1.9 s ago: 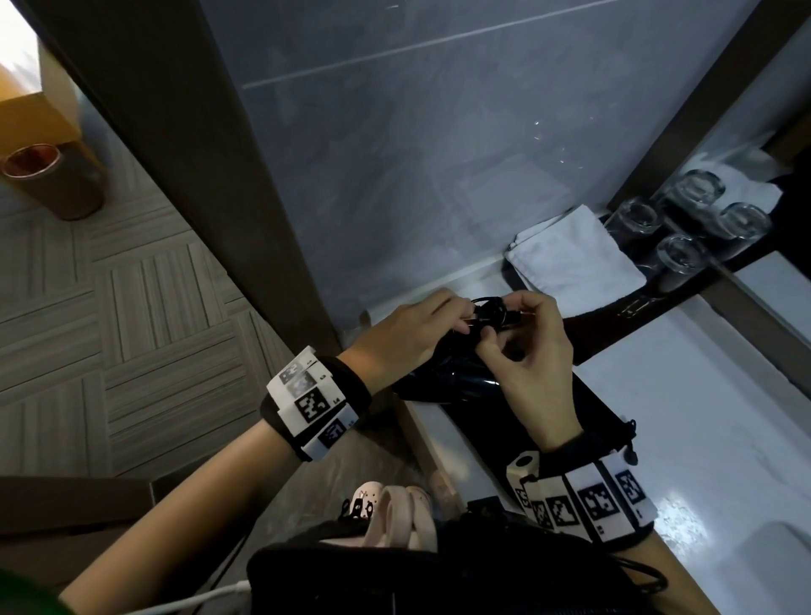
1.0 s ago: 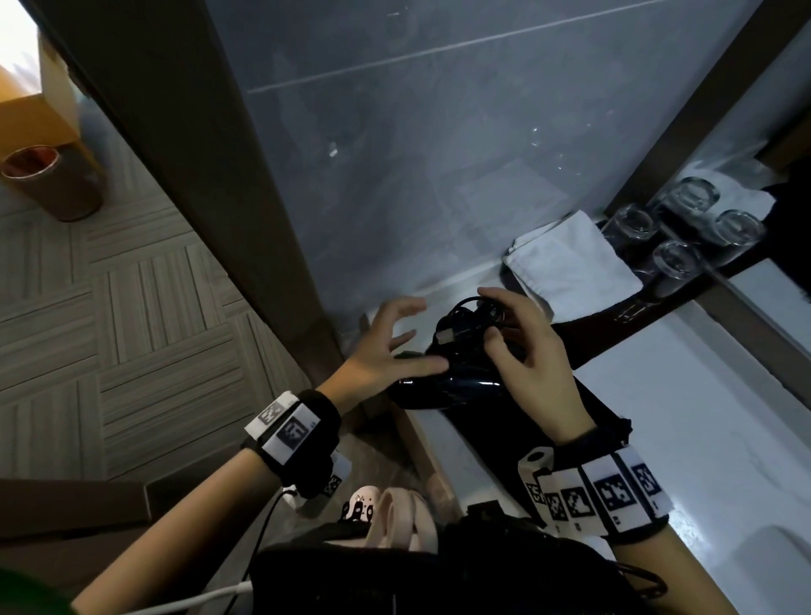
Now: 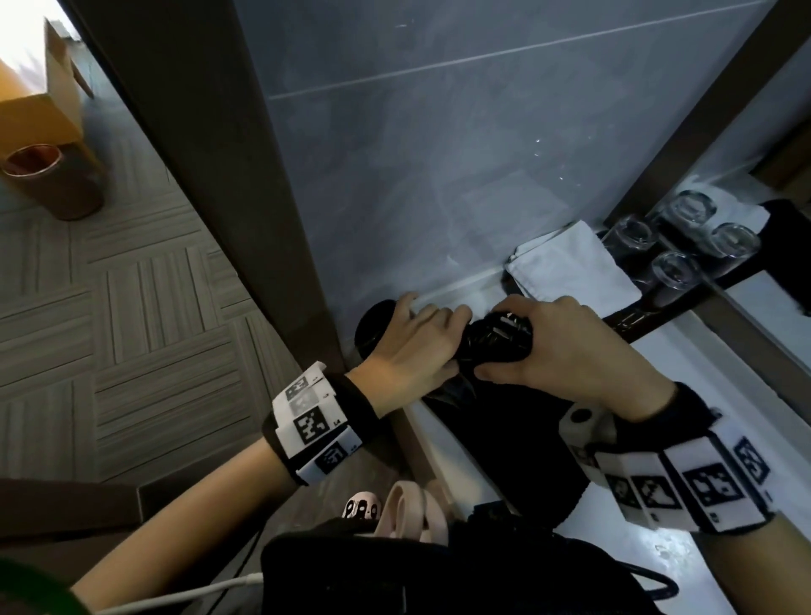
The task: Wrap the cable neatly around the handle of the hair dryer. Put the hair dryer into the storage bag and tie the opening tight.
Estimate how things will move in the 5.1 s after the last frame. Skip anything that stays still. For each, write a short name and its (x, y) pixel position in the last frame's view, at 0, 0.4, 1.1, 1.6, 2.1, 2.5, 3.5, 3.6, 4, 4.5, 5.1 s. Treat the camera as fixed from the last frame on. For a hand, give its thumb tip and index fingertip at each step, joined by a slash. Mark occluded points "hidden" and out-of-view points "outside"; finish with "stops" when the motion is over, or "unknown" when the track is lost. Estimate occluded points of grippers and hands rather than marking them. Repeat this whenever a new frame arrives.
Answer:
black hair dryer with cable: (454, 349) (447, 320) (475, 364) (535, 436) (571, 477) (557, 475) hidden hidden hidden hidden hidden
black drawstring storage bag: (513, 444) (513, 444) (513, 444) (551, 422) (506, 411) (506, 402) (556, 447) (540, 440) (522, 430) (524, 428) (512, 432)
left hand: (456, 351)/(463, 318) (463, 336)/(426, 251) (470, 348)/(451, 342) (486, 419)/(490, 403) (467, 438)/(456, 407) (488, 463)/(479, 447) (538, 547)/(558, 527) (537, 535)/(549, 517) (545, 492)/(533, 442) (551, 465)/(550, 440) (476, 503)/(441, 463)
right hand: (470, 371)/(488, 325) (514, 368)/(509, 383) (520, 394)/(522, 408) (580, 449)/(575, 463) (623, 486)/(628, 500) (608, 484)/(605, 494) (556, 464)/(547, 473) (542, 464)/(522, 461) (556, 488)/(538, 498) (553, 502)/(552, 508) (549, 483)/(545, 472)

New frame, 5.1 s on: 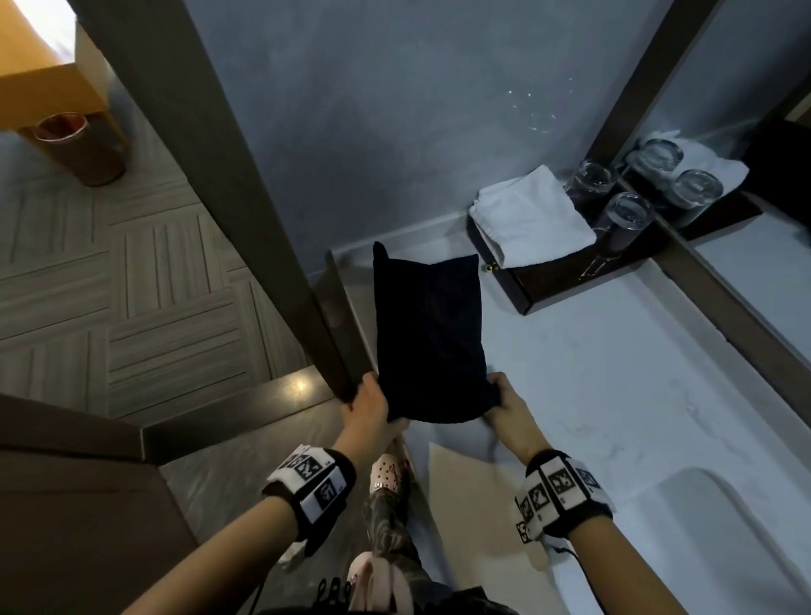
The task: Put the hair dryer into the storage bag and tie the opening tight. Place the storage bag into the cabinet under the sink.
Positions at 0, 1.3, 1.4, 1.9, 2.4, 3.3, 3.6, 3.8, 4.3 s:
black drawstring storage bag: (431, 336) (425, 319) (425, 333) (417, 338) (418, 336) (439, 289) (444, 282) stops
left hand: (407, 413)/(380, 379) (383, 366)/(386, 401) (376, 385)/(369, 424) (364, 340)/(378, 367) (382, 370)/(368, 392) (411, 330)/(399, 307) (393, 311)/(385, 298) (353, 324)/(355, 313) (406, 472)/(404, 446)
right hand: (480, 403)/(475, 391) (500, 357)/(500, 367) (492, 380)/(513, 394) (483, 348)/(480, 378) (501, 356)/(485, 367) (513, 348)/(505, 338) (510, 358)/(504, 342) (449, 396)/(466, 381) (395, 467)/(419, 380)

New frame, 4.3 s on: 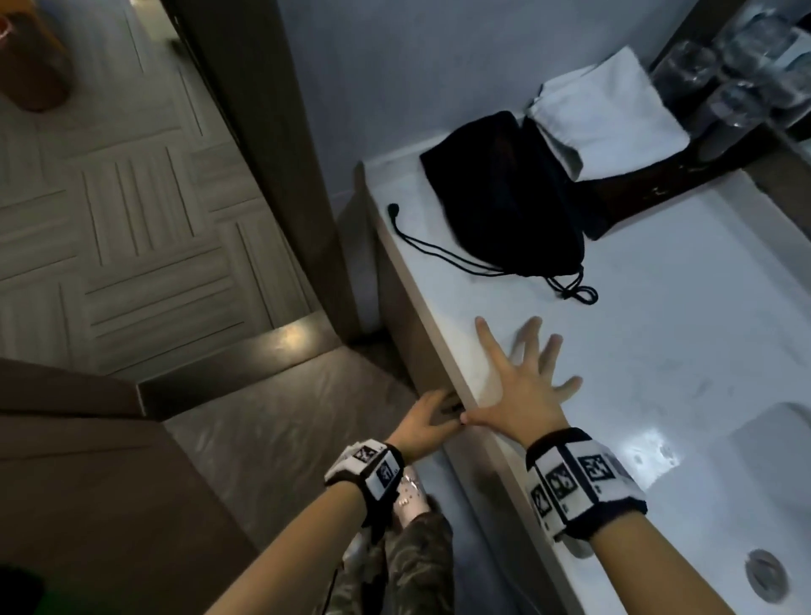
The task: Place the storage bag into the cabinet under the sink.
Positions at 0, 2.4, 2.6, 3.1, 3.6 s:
wooden cabinet door: (424, 374) (293, 310) (293, 307) (308, 322) (413, 347)
left hand: (461, 420)/(452, 392) (257, 316)/(231, 296) (256, 321)/(232, 295) (304, 379)/(273, 334) (431, 421)/(428, 381)
right hand: (458, 415)/(485, 316) (429, 347)/(450, 355) (429, 366)/(432, 365) (377, 335)/(377, 308) (481, 353)/(476, 267)

